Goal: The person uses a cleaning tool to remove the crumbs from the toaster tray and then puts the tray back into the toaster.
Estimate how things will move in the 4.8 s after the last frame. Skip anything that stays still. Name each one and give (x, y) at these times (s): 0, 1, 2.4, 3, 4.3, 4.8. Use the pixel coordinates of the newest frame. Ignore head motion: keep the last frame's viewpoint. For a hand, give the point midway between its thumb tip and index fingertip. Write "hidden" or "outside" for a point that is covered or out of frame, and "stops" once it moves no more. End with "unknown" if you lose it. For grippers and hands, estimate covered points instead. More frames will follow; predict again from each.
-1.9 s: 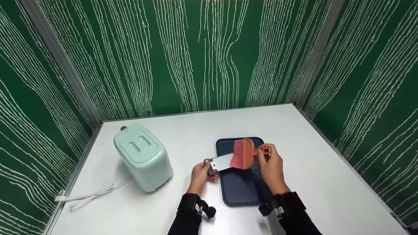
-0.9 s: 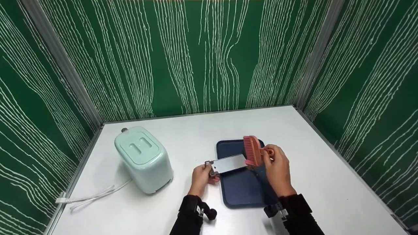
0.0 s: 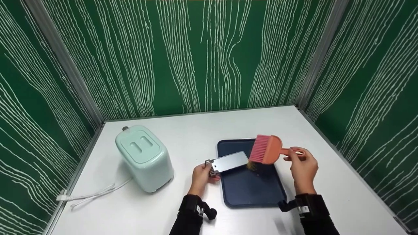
orange hand brush with pink bristles: (271, 150) (296, 155) (295, 162) stops
right hand: (298, 148) (319, 165) (313, 175) (313, 176) (312, 175) (306, 168)

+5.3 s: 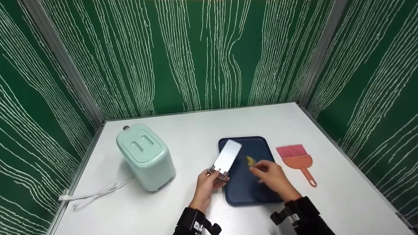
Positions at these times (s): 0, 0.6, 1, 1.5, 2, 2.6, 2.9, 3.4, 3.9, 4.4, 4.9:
metal toaster crumb tray: (226, 159) (227, 156) (227, 157) (228, 157) (234, 157) (235, 157) (236, 157) (236, 158) (236, 158) (220, 169) (204, 185)
left hand: (228, 169) (233, 170) (234, 172) (228, 172) (195, 161) (167, 150) (152, 149) (135, 146) stops
right hand: (259, 167) (240, 169) (239, 171) (242, 171) (247, 170) (249, 170) (249, 170) (249, 171) (249, 171) (237, 181) (223, 194)

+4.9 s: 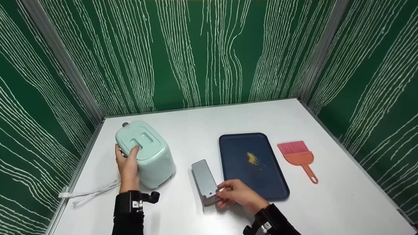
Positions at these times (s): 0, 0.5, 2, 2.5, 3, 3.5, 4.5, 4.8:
metal toaster crumb tray: (205, 181) (189, 192) (176, 194) (174, 191) (171, 189) (173, 190) (176, 194) (177, 193)
right hand: (224, 191) (209, 201) (196, 196) (194, 194) (190, 191) (192, 192) (196, 196) (197, 196)

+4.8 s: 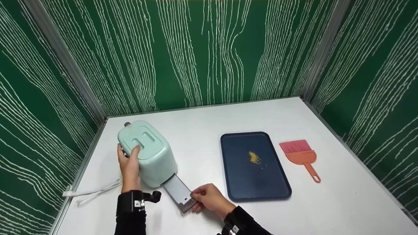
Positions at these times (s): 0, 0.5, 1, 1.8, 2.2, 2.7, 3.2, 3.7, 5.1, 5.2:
metal toaster crumb tray: (178, 192) (178, 193) (180, 195) (175, 190) (173, 187) (171, 185) (169, 184) stops
right hand: (199, 195) (198, 197) (202, 200) (195, 192) (193, 189) (190, 183) (186, 181) (184, 178) (183, 175) (183, 175)

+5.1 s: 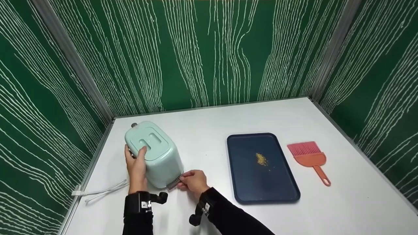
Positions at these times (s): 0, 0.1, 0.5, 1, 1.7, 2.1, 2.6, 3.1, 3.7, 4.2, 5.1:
right hand: (189, 177) (189, 176) (188, 176) (189, 172) (186, 164) stops

